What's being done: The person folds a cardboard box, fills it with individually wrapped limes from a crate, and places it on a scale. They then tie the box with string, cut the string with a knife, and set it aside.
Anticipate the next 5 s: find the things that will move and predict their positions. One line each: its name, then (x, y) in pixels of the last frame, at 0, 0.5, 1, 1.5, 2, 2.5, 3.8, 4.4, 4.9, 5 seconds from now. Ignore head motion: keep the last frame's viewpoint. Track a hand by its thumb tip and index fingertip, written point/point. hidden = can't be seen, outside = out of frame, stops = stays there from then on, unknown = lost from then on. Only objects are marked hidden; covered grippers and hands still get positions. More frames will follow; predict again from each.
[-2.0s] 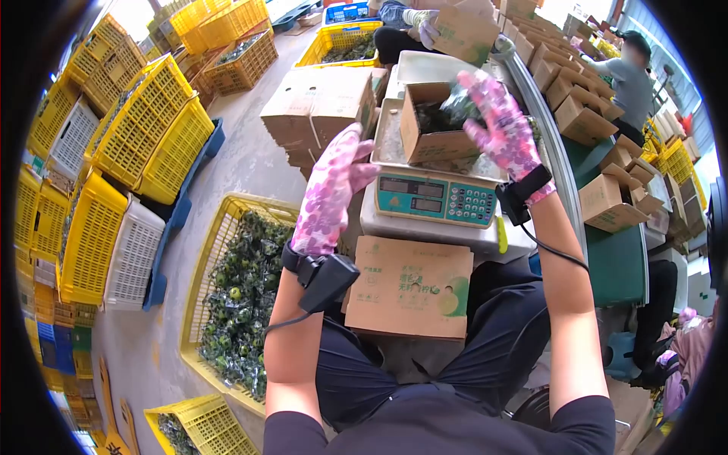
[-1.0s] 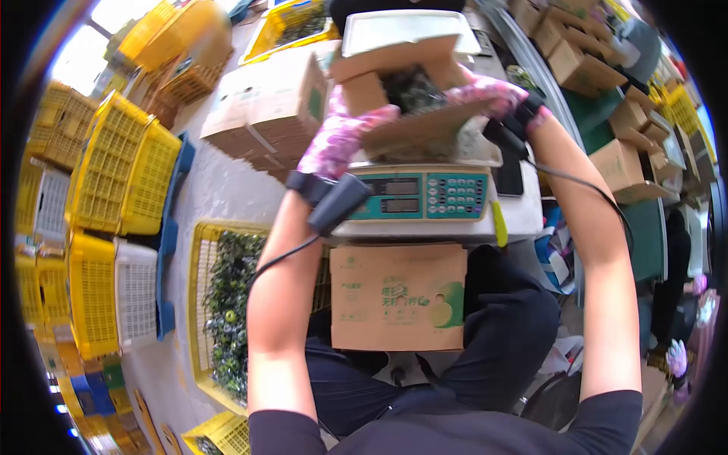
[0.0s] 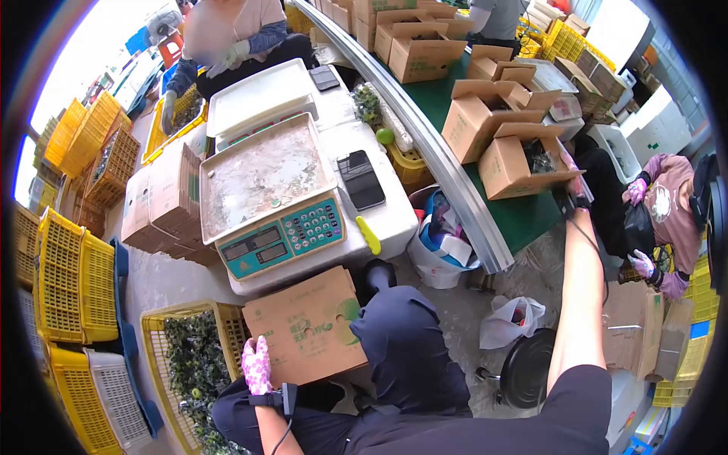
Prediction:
brown cardboard lime box: (526, 162) (508, 163) stops
brown cardboard lime box: (307, 326) (304, 339) (273, 362) (282, 355) (259, 337) (298, 364) (153, 403) (185, 399) stops
handful of wrapped limes: hidden hidden hidden hidden hidden hidden hidden (219, 343) (225, 342) (204, 351)
left hand: (260, 338)/(254, 339) (259, 357)/(258, 349) (239, 383)/(246, 363) (269, 378)/(238, 358) (296, 413)/(283, 401) (283, 394)/(260, 370) (155, 432)/(153, 418) (188, 434)/(182, 423) stops
right hand: (569, 154)/(560, 153) (547, 200)/(537, 188) (313, 384)/(288, 360) (280, 393)/(271, 365) (235, 310)/(201, 283) (276, 352)/(264, 353) (203, 351)/(177, 330) (228, 360)/(211, 332) (215, 346)/(216, 335) (188, 343)/(188, 341)

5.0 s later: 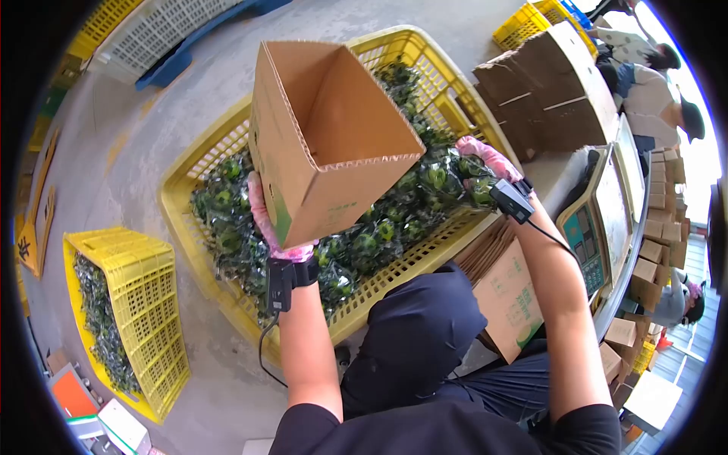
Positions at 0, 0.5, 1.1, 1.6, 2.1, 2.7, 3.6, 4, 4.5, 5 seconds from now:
brown cardboard lime box: (324, 142) (350, 146) (270, 154) (274, 152) (324, 144) (261, 162) (419, 182) (588, 208) (653, 280) (647, 238)
handful of wrapped limes: (457, 180) (447, 124) (281, 164) (279, 156) (316, 161) hidden hidden hidden hidden hidden
handful of wrapped limes: hidden hidden (418, 169) (423, 168) (514, 101) (264, 176) (408, 200) (566, 214) (649, 267) (646, 222)
left hand: (250, 181)/(270, 163) (271, 177)/(295, 156) (264, 209)/(284, 192) (265, 200)/(286, 184) (260, 184)/(281, 169) (292, 167)/(317, 144) (323, 188)/(367, 171) (555, 165)/(569, 176) (652, 252)/(651, 268) (641, 206)/(635, 205)
right hand: (460, 149)/(459, 148) (471, 82)/(452, 71) (406, 164)/(434, 119) (415, 165)/(430, 140) (510, 79)/(502, 36) (378, 179)/(385, 139) (546, 228)/(563, 148) (648, 266)/(654, 254) (680, 304)/(689, 290) (649, 263)/(658, 256)

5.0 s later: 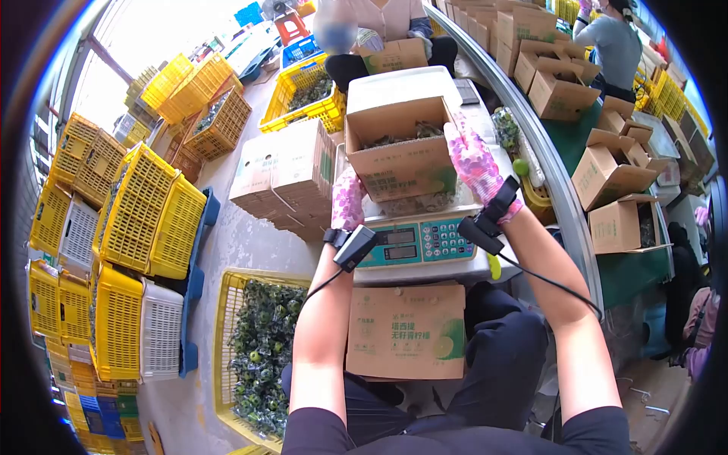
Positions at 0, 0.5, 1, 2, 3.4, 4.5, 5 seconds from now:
brown cardboard lime box: (403, 154) (403, 157) (403, 157) (403, 157) (556, 121) hidden hidden
left hand: (355, 165)/(367, 161) (329, 176)/(342, 176) (341, 132)/(355, 137) (313, 191)/(325, 188) (544, 106)/(565, 118) (249, 392)/(247, 377) (365, 348)/(350, 343)
right hand: (454, 143)/(446, 122) (495, 126)/(484, 120) (440, 101)/(433, 92) (391, 93)/(370, 78) (627, 195)/(633, 174) (627, 203)/(615, 170) (455, 338)/(462, 322)

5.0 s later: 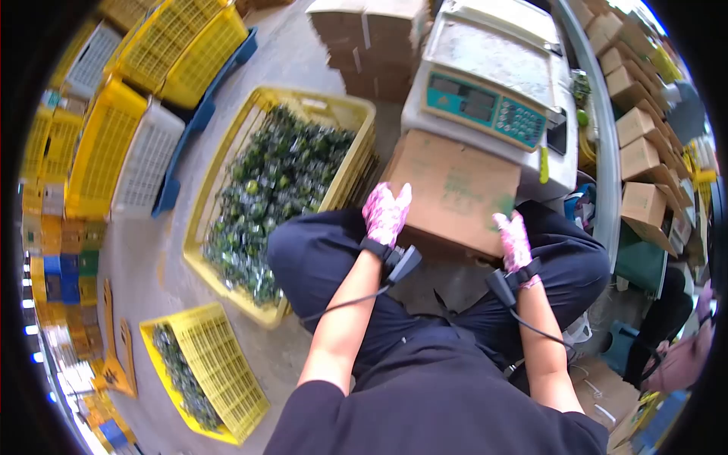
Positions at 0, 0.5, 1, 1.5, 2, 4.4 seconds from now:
brown cardboard lime box: (452, 193) (457, 213) (454, 180) (471, 170) (456, 182) (193, 176)
left hand: (407, 189)/(386, 184) (433, 210)/(424, 192) (468, 204)/(428, 177) (450, 192)/(404, 162) (466, 175)/(417, 130) (155, 206)/(156, 199)
right hand: (497, 216)/(503, 207) (500, 260)/(496, 236) (471, 236)/(460, 211) (502, 162)/(481, 133) (480, 176)/(459, 146) (301, 147)/(285, 96)

